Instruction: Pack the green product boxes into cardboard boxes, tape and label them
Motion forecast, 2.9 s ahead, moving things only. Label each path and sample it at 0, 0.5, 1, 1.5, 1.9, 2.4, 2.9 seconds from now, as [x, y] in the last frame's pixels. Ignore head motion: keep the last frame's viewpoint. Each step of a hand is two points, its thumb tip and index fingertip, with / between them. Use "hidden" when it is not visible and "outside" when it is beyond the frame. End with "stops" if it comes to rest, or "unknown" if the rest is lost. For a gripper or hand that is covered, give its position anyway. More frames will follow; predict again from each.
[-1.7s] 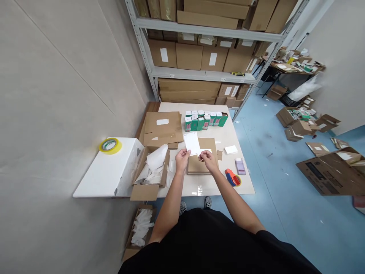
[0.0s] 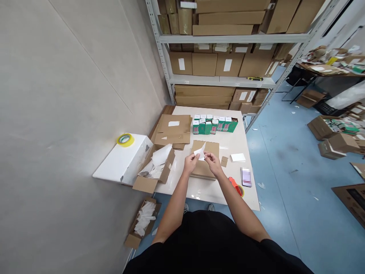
white adhesive label: [199, 153] [195, 158] [140, 201] [59, 263] outside [57, 264] [105, 193]
translucent label backing paper: hidden [199, 152] [161, 177] [112, 226] [113, 237] hidden hidden
right hand: [205, 156]/[205, 158] [201, 158]/[201, 159] [164, 172]/[171, 172] [112, 223]/[115, 220] [113, 237]/[115, 235] [67, 257]/[78, 257] [109, 196]/[112, 195]

